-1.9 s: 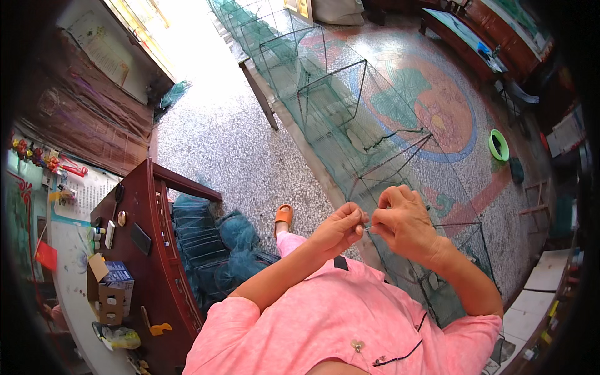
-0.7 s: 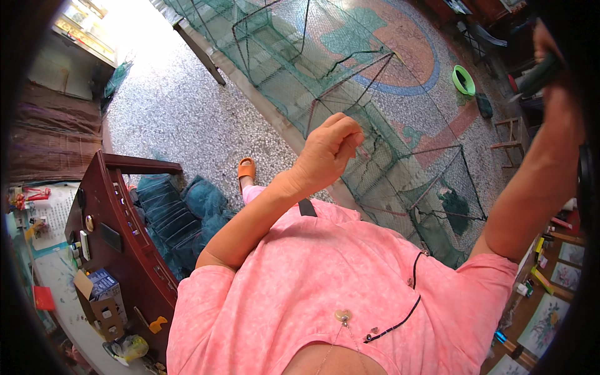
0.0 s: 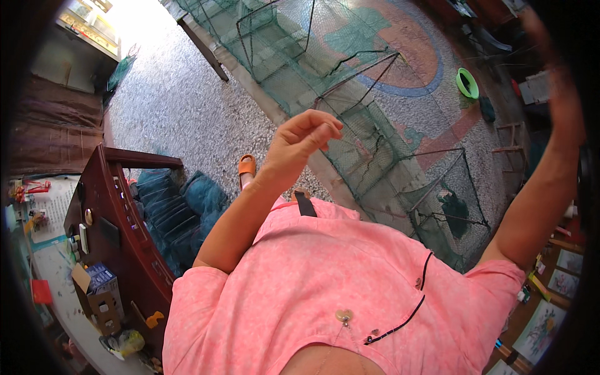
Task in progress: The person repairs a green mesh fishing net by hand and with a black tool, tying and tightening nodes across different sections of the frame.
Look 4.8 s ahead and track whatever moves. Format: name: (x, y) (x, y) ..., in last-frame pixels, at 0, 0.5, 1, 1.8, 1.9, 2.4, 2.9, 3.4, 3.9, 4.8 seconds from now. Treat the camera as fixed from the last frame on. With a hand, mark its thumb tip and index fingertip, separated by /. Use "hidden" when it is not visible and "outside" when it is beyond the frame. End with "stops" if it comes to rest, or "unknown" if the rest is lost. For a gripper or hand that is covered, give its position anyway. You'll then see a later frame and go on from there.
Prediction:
black thread snips: (464, 94) (430, 105) (373, 130) (447, 75) (466, 66) (524, 85) (479, 93) (446, 101) (423, 108) (459, 87)
metal sewing needle with thread: hidden (364, 135) (335, 153) hidden hidden hidden hidden hidden (357, 139) hidden
left hand: (329, 128)/(336, 131) (325, 138)/(328, 145) (327, 144)/(331, 145) (349, 143)/(354, 139) (349, 139)/(356, 137) (348, 140)/(355, 138) (349, 140)/(356, 136) (312, 119)/(321, 121) (327, 136)/(332, 140) (348, 149)/(349, 144)
right hand: (508, 28)/(495, 13) (383, 131)/(385, 134) (348, 151)/(350, 143) outside/(463, 24) unknown

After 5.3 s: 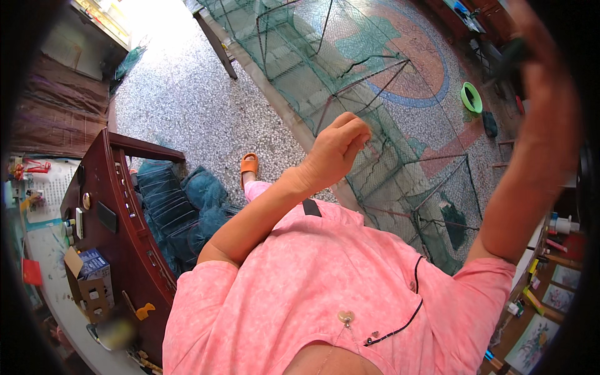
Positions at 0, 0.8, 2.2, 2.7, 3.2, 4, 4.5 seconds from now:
black thread snips: (508, 60) (441, 95) hidden (354, 103) (503, 70) (416, 93) (383, 106)
metal sewing needle with thread: hidden (364, 132) (299, 199) hidden hidden (348, 109) (329, 124)
left hand: (361, 137)/(368, 135) (321, 122)/(329, 129) (346, 130)/(349, 134) (359, 151)/(359, 138) (342, 127)/(346, 134) (325, 110)/(329, 121) (324, 105)/(327, 114)

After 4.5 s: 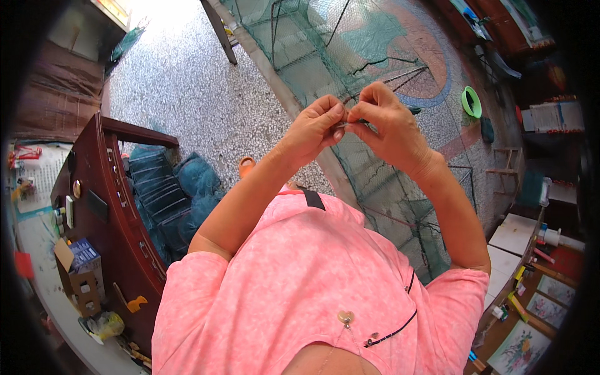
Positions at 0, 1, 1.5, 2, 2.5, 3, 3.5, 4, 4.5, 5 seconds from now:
black thread snips: (403, 113) (485, 174) (439, 223) (359, 163) (355, 118) (352, 114) (351, 67) outside hidden hidden
metal sewing needle with thread: (344, 125) (445, 178) hidden hidden hidden hidden hidden hidden hidden hidden
left hand: (340, 103)/(342, 113) (319, 103)/(328, 104) (316, 98)/(321, 100) (316, 82)/(325, 91) (341, 98)/(343, 96) (339, 98)/(342, 96) (336, 101)/(342, 97) (338, 103)/(345, 96) (349, 93)/(357, 82) (311, 32)/(317, 43)
right hand: (355, 126)/(359, 119) (462, 153)/(467, 158) (437, 233)/(428, 226) (356, 172)/(363, 165) (350, 126)/(358, 126) (346, 138)/(346, 141) (360, 79)/(365, 79) outside unknown

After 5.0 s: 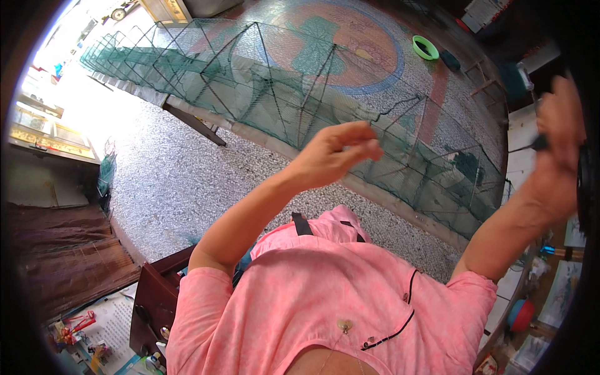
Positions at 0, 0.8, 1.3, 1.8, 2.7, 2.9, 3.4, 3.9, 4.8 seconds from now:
black thread snips: (542, 142) (370, 106) (320, 106) (346, 109) (405, 119) (326, 151) (318, 140) (300, 99) hidden
metal sewing needle with thread: hidden (313, 108) (292, 126) hidden hidden hidden hidden hidden hidden
left hand: (377, 148)/(378, 149) (286, 114)/(289, 123) (291, 118)/(296, 122) (304, 129)/(308, 127) (290, 102)/(293, 109) (300, 88)/(299, 95) (305, 103)/(306, 106) (293, 91)/(293, 94) (302, 117)/(309, 109)

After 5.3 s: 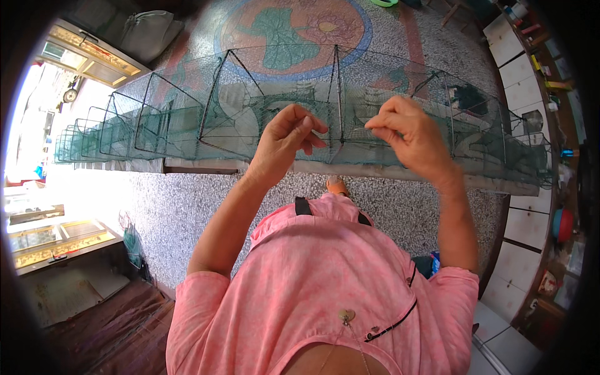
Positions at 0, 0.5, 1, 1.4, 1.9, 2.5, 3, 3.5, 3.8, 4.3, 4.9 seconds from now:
black thread snips: hidden (373, 132) (344, 137) (362, 130) (383, 123) (406, 115) (366, 125) (345, 130) (349, 127) (356, 124) (365, 119)
metal sewing needle with thread: (363, 128) (345, 135) (320, 145) (328, 139) (337, 133) (348, 126) (341, 128) (318, 134) (322, 130) (329, 126) (337, 120)
left hand: (311, 119)/(315, 125) (316, 133)/(318, 138) (305, 127)/(308, 136) (311, 131)/(314, 135) (344, 146)/(345, 136) (329, 121)/(329, 127) (322, 127)/(326, 126) (310, 123)/(311, 127) (322, 127)/(321, 119) (316, 103)/(318, 112) (317, 110)/(318, 119)
right hand: (379, 130)/(378, 125) (357, 136)/(358, 131) (333, 148)/(336, 135) (297, 173)/(300, 166) unknown

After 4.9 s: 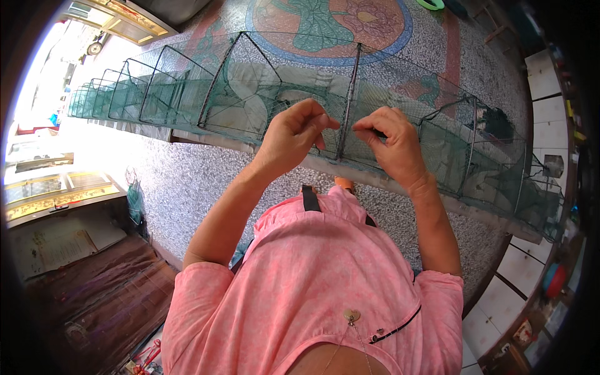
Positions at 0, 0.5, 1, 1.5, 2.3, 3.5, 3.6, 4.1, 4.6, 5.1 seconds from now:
black thread snips: (378, 134) (363, 132) (417, 123) (394, 121) (377, 120) hidden hidden hidden (387, 115) (377, 113)
metal sewing needle with thread: (348, 128) (325, 129) (526, 107) (370, 118) (345, 116) hidden hidden (403, 110) (354, 108) (351, 110)
left hand: (326, 114)/(326, 124) (317, 108)/(317, 119) (341, 135)/(341, 122) (310, 91)/(318, 101) (318, 99)/(321, 113) (334, 115)/(336, 115) (323, 107)/(326, 113) (314, 78)/(318, 89) (324, 91)/(322, 103) (322, 93)/(320, 104)
right hand: (361, 133)/(362, 127) (333, 135)/(341, 128) (486, 131)/(468, 121) (381, 120)/(387, 114) (353, 121)/(362, 110) (492, 91)/(484, 85) (462, 115)/(461, 117) (421, 117)/(420, 107) (370, 114)/(368, 109) (362, 115)/(367, 106)

